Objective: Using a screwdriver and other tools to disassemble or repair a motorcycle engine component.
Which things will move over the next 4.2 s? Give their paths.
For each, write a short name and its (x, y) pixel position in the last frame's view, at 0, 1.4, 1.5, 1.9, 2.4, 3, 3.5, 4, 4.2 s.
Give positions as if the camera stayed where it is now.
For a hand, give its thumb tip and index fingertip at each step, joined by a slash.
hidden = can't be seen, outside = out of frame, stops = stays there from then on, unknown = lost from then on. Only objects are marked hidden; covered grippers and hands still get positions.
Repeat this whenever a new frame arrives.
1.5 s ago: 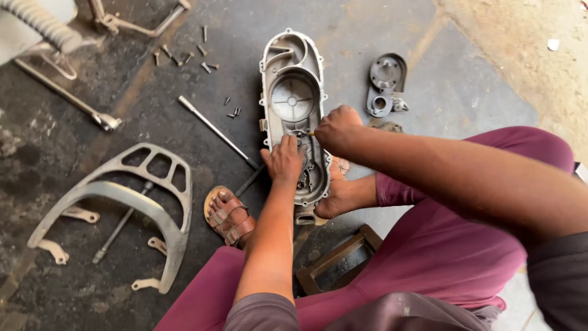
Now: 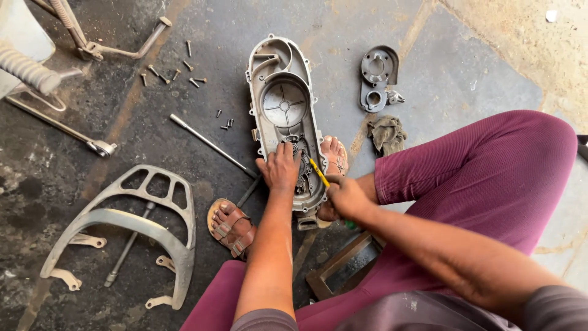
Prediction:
yellow-shaft screwdriver with green handle: (324, 180) (305, 113) (280, 102) (346, 172) (340, 174) (324, 184) (323, 182) (311, 135) (293, 128)
right hand: (330, 188)/(324, 177) (306, 115)/(312, 111) (297, 102)/(301, 96) (343, 177)/(335, 163) (346, 178)/(334, 167) (328, 192)/(325, 173) (325, 195)/(325, 174) (325, 146)/(319, 147) (302, 136)/(303, 135)

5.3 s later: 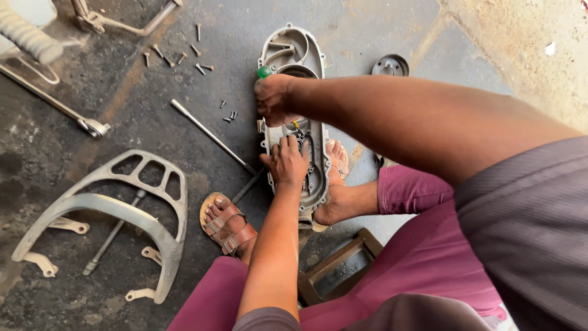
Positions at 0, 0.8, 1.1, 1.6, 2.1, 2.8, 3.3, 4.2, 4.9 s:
yellow-shaft screwdriver with green handle: (281, 102) (267, 106) (281, 125) (272, 110) (280, 105) (285, 116) (313, 112) (289, 113) (276, 108)
silver oblong engine transmission cover: (295, 121) (295, 121) (295, 121) (295, 121) (295, 121) (303, 124) (311, 124) (306, 123) (300, 123)
left hand: (306, 143)/(293, 143) (307, 142)/(294, 142) (307, 146)/(292, 134) (307, 143)/(294, 145) (287, 138)/(251, 129) (299, 138)/(265, 130) (302, 141)/(267, 125) (292, 146)/(282, 131) (298, 150)/(286, 140)
right hand: (280, 107)/(274, 106) (279, 107)/(269, 107) (280, 114)/(269, 117) (279, 114)/(275, 110) (284, 114)/(285, 111) (288, 123)/(290, 119) (316, 119)/(328, 110) (299, 125)/(304, 119) (277, 113)/(276, 113)

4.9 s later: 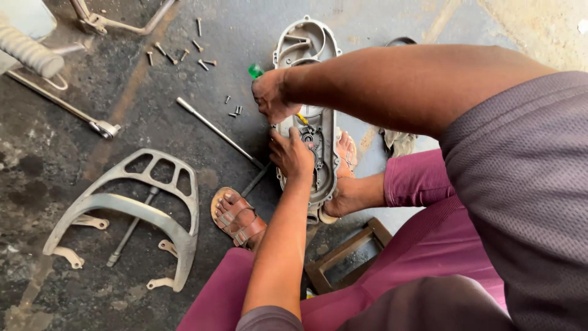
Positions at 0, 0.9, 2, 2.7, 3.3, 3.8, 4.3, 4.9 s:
yellow-shaft screwdriver with green handle: (282, 100) (309, 110) (338, 122) (341, 142) (323, 189) (390, 156) outside outside
silver oblong engine transmission cover: (306, 115) (311, 111) (316, 110) (319, 109) (298, 115) (321, 106) stops
left hand: (306, 142)/(294, 131) (307, 141)/(299, 130) (312, 137)/(301, 123) (312, 136)/(305, 119) (300, 142)/(288, 128) (352, 151)/(356, 145) outside/(496, 298) outside
right hand: (283, 105)/(282, 105) (318, 120)/(324, 107) (341, 128)/(345, 129) (341, 153)/(343, 147) (322, 193)/(321, 184) (419, 163)/(418, 152) outside outside

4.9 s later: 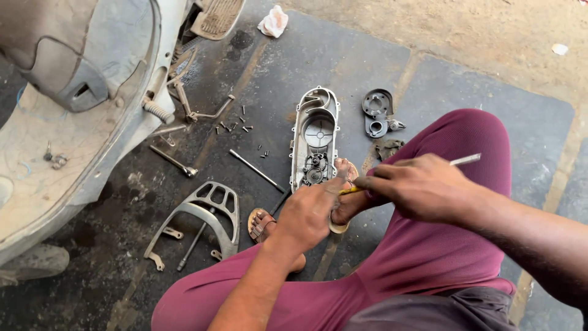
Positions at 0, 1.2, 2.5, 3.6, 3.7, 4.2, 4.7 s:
yellow-shaft screwdriver with green handle: (367, 186) (347, 174) (327, 191) (325, 183) (328, 187) (329, 187) (326, 179)
left hand: (326, 201)/(339, 161) (307, 195)/(302, 181) (310, 166)/(309, 165) (315, 165)/(306, 162) stops
right hand: (397, 197)/(353, 175) (407, 150)/(394, 145) (329, 195)/(327, 191) (328, 197)/(329, 183) (328, 195)/(331, 182) (324, 196)/(328, 190) (328, 195)/(330, 181)

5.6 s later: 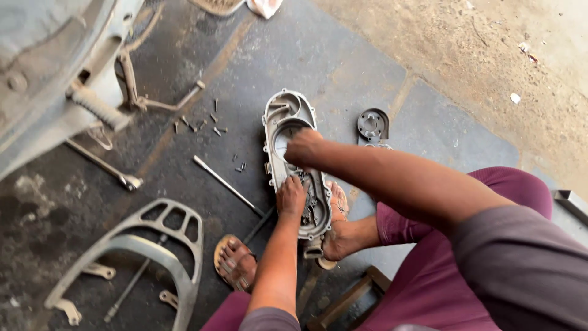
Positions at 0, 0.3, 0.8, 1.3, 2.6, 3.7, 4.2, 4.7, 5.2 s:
yellow-shaft screwdriver with green handle: (301, 154) (280, 154) (276, 153) (272, 151) (314, 164) (351, 197) (340, 189) (336, 188) (319, 180)
left hand: (309, 182)/(296, 182) (308, 183)/(294, 183) (300, 183)/(298, 186) (301, 181)/(295, 182) (308, 182)/(303, 183) (300, 185)/(298, 178) (298, 188)/(297, 182) (299, 189)/(297, 181) (295, 180)/(298, 181)
right hand: (305, 166)/(307, 164) (280, 155)/(275, 155) (206, 136)/(231, 145) (212, 133)/(227, 133) (317, 169)/(323, 165) (361, 203)/(358, 196) (348, 190)/(352, 190) (345, 189)/(346, 190) (323, 177)/(329, 180)

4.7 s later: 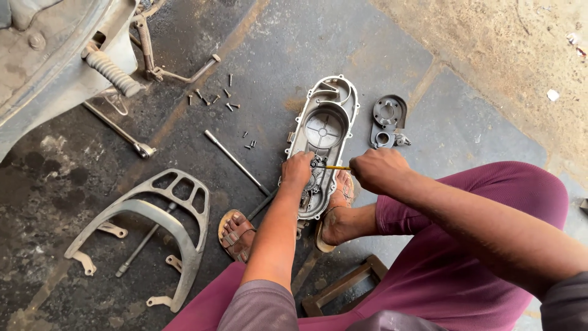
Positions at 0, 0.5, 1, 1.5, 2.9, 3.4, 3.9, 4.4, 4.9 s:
yellow-shaft screwdriver with green handle: (348, 168) (332, 158) (332, 167) (353, 177) (324, 142) (324, 141) (324, 134) (326, 135) (322, 144)
right hand: (357, 170)/(358, 171) (337, 156)/(342, 160) (335, 175)/(339, 175) (381, 186)/(364, 176) (345, 128)/(343, 145) (341, 117)/(335, 133) (341, 104)/(335, 119) (343, 101)/(337, 118) (346, 123)/(341, 141)

